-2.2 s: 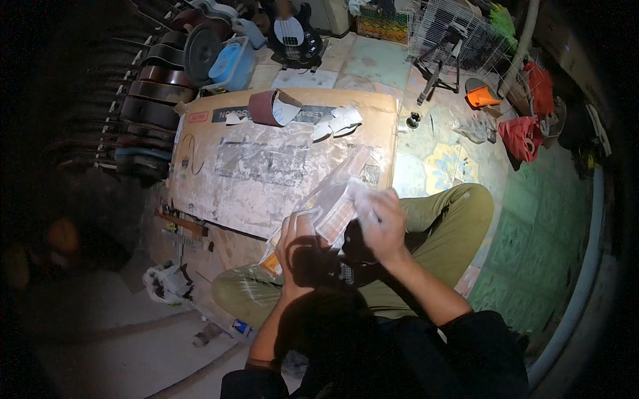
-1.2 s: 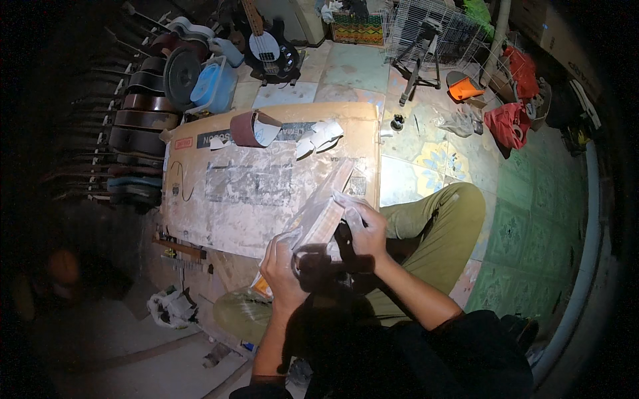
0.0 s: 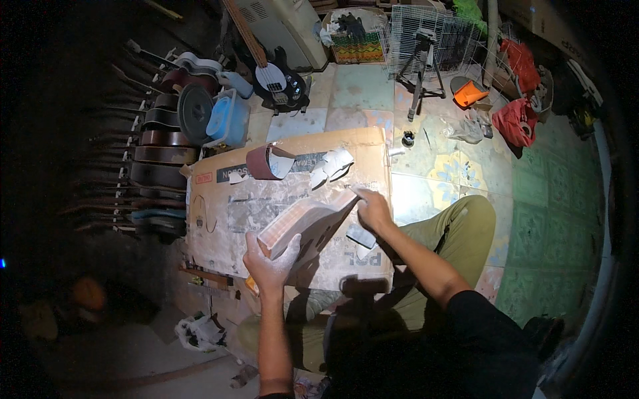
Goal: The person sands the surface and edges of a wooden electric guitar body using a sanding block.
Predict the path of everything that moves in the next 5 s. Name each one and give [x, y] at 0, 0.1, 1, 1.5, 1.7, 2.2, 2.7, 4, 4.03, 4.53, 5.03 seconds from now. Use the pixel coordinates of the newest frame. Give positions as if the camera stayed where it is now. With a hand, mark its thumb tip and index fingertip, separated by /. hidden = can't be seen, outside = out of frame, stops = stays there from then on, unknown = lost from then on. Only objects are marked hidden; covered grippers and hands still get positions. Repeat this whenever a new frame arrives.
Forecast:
wooden electric guitar body: [308, 224] [304, 227] [312, 230] [285, 249] [273, 266] [259, 283] [248, 286] [258, 297] [257, 300] [254, 294] [256, 289]
gray sandpaper piece: [357, 196] [343, 211] [362, 205] [372, 207] [368, 218] [363, 249] [362, 252] [358, 291] [357, 294] [353, 302] [354, 297]
left hand: [293, 237]/[267, 237] [291, 238]/[265, 237] [292, 241]/[267, 238] [231, 258]/[227, 251] [215, 267]/[215, 261] [219, 251]/[210, 246] [287, 259]/[233, 274] [209, 270]/[212, 262] [208, 273]/[210, 264] [212, 272]/[212, 262] [209, 258]/[212, 254]
right hand: [359, 207]/[353, 195] [352, 216]/[345, 204] [359, 212]/[353, 199] [365, 192]/[360, 196] [359, 216]/[355, 215] [352, 251]/[355, 250] [352, 255]/[353, 250] [346, 299]/[347, 288] [345, 300]/[347, 289] [346, 314]/[347, 304] [345, 311]/[347, 298]

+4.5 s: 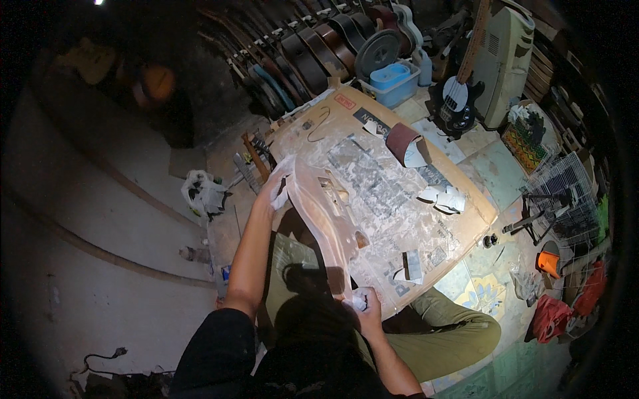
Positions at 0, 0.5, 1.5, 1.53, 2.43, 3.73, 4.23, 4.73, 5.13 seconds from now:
wooden electric guitar body: [323, 219] [331, 218] [352, 225] [352, 226] [349, 211] [349, 211] [349, 211] [361, 207] [366, 204]
gray sanding block: [412, 265] [412, 265] [412, 265] [412, 265] [412, 265] [406, 269] [410, 272] [405, 294] [408, 291]
gray sandpaper piece: [359, 300] [366, 297] [373, 293] [373, 293] [395, 278] [403, 251] [415, 261] [409, 291] [411, 288]
left hand: [289, 167]/[295, 160] [299, 155]/[305, 155] [356, 269]/[349, 225] [357, 275]/[352, 230] [381, 272]/[391, 259] [392, 245]/[394, 237] [401, 253]/[398, 236] [390, 264]/[400, 252] [388, 280]/[407, 254]
right hand: [345, 302]/[355, 296] [350, 299]/[361, 293] [360, 290]/[369, 284] [360, 290]/[370, 284] [395, 290]/[397, 274] [420, 259]/[415, 239] [428, 261]/[418, 243] [393, 298]/[412, 291] [397, 297]/[411, 285]

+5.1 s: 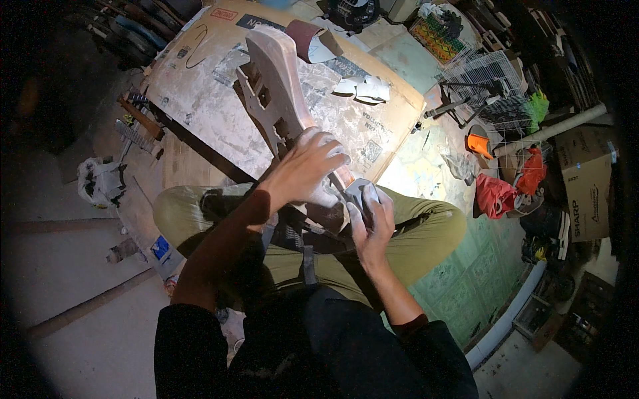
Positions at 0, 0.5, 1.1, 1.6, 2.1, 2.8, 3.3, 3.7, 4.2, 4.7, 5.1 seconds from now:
wooden electric guitar body: [288, 110] [280, 108] [266, 107] [260, 112] [287, 111] [334, 112] [323, 126] [329, 129] [404, 124] [402, 128] [410, 129]
gray sanding block: [360, 199] [344, 186] [345, 188] [368, 184] [406, 183] [380, 160] [371, 167] [398, 148] [471, 167] [502, 148] [435, 186]
gray sandpaper piece: [363, 196] [346, 182] [347, 183] [368, 179] [405, 178] [378, 155] [369, 163] [396, 145] [469, 163] [499, 145] [434, 183]
left hand: [332, 194]/[345, 158] [322, 172]/[332, 162] [315, 146]/[321, 138] [306, 168]/[321, 151] [345, 89]/[329, 66] [329, 106]/[318, 97] [352, 143]/[335, 130] [367, 154]/[358, 139] [425, 156]/[413, 150] [414, 166]/[413, 151] [409, 168]/[410, 146]
right hand: [350, 209]/[363, 193] [337, 195]/[348, 177] [335, 195]/[349, 180] [363, 181]/[375, 168] [400, 182]/[413, 169] [371, 157]/[385, 137] [350, 176]/[382, 144] [373, 166]/[407, 129] [444, 176]/[472, 149] [479, 152]/[497, 132] [404, 190]/[438, 184]

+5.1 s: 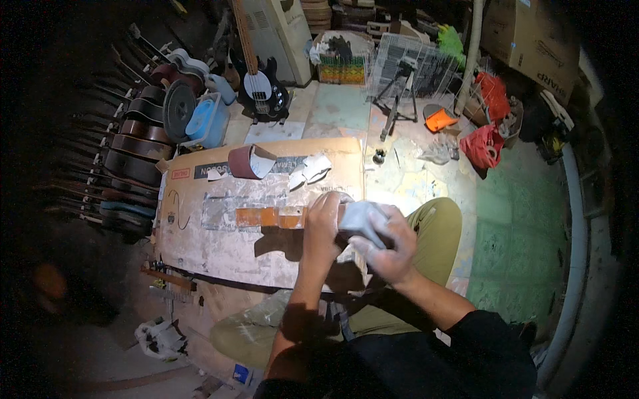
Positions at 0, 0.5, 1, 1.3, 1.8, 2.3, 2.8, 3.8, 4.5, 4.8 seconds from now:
wooden electric guitar body: [298, 216] [297, 218] [301, 215] [302, 217] [300, 218] [300, 218] [300, 219] [329, 210] [331, 235] [333, 235]
gray sanding block: [363, 223] [353, 224] [363, 206] [363, 212] [355, 228] [359, 223] [357, 226] [382, 205] [376, 211] [374, 210]
gray sandpaper piece: [366, 219] [356, 221] [365, 203] [365, 210] [357, 227] [361, 221] [360, 224] [384, 204] [378, 210] [376, 210]
left hand: [356, 216]/[344, 202] [347, 217]/[336, 208] [356, 214]/[341, 206] [358, 212]/[337, 206] [349, 208]/[335, 202] [349, 205]/[337, 202] [343, 204]/[332, 199] [345, 210]/[331, 196] [339, 222]/[329, 220] [342, 224]/[331, 222]
right hand: [350, 241]/[367, 219] [340, 244]/[353, 226] [344, 229]/[360, 208] [351, 230]/[365, 205] [350, 237]/[359, 219] [351, 234]/[359, 211] [350, 235]/[358, 217] [375, 206]/[378, 191] [370, 231]/[373, 216] [369, 214]/[370, 203]

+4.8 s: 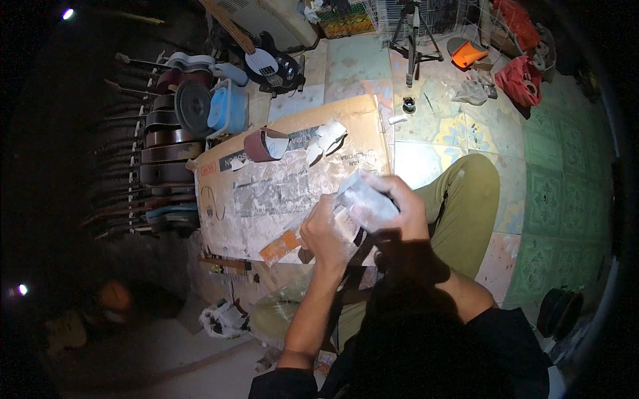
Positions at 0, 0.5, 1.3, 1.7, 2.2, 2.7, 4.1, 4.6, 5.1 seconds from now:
wooden electric guitar body: [339, 221] [332, 225] [326, 227] [331, 218] [324, 216] [331, 209] [329, 224] [332, 208] [329, 215]
gray sanding block: [366, 199] [356, 202] [352, 214] [361, 217] [351, 231] [357, 232] [356, 205] [347, 234] [352, 246]
gray sandpaper piece: [368, 199] [358, 201] [354, 213] [363, 216] [353, 230] [359, 231] [358, 204] [349, 233] [354, 245]
left hand: [348, 208]/[335, 207] [344, 207]/[332, 210] [342, 206]/[329, 210] [347, 204]/[333, 207] [338, 215]/[326, 216] [338, 202]/[328, 208] [343, 205]/[333, 200] [342, 208]/[329, 206] [333, 203]/[325, 202]
right hand: [361, 206]/[361, 192] [352, 228]/[349, 207] [348, 229]/[353, 191] [373, 237]/[377, 232] [353, 269]/[358, 241] [365, 262]/[377, 231] [356, 238]/[356, 230] [344, 266]/[351, 225] [340, 266]/[351, 238]

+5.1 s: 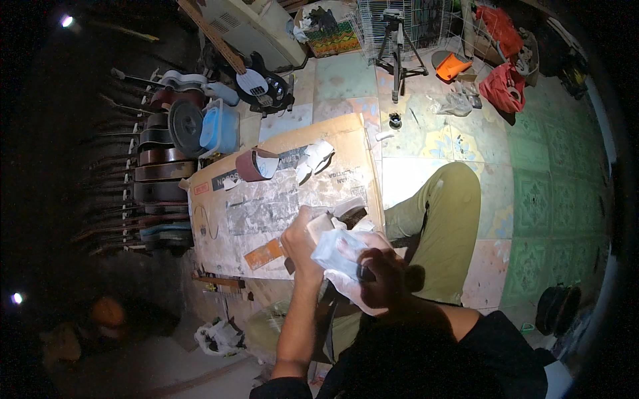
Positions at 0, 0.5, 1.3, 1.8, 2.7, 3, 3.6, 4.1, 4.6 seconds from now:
wooden electric guitar body: [319, 227] [281, 243] [275, 247] [305, 248] [276, 246] [268, 248] [309, 237] [311, 236] [307, 243]
gray sanding block: [340, 253] [335, 229] [321, 227] [327, 221] [322, 235] [313, 245] [345, 225] [354, 226] [344, 229]
gray sandpaper piece: [342, 252] [336, 228] [322, 226] [329, 220] [324, 234] [315, 244] [347, 224] [356, 225] [346, 228]
left hand: [323, 216]/[315, 215] [327, 217]/[314, 214] [311, 223]/[306, 222] [325, 226]/[315, 221] [322, 234]/[313, 229] [315, 230]/[313, 227] [331, 226]/[318, 220] [329, 229]/[319, 218] [329, 239]/[316, 221]
right hand: [330, 273]/[339, 246] [335, 246]/[337, 219] [325, 252]/[331, 226] [314, 239]/[323, 202] [316, 262]/[323, 230] [314, 269]/[316, 237] [337, 241]/[341, 218] [330, 248]/[340, 223] [327, 244]/[338, 218]

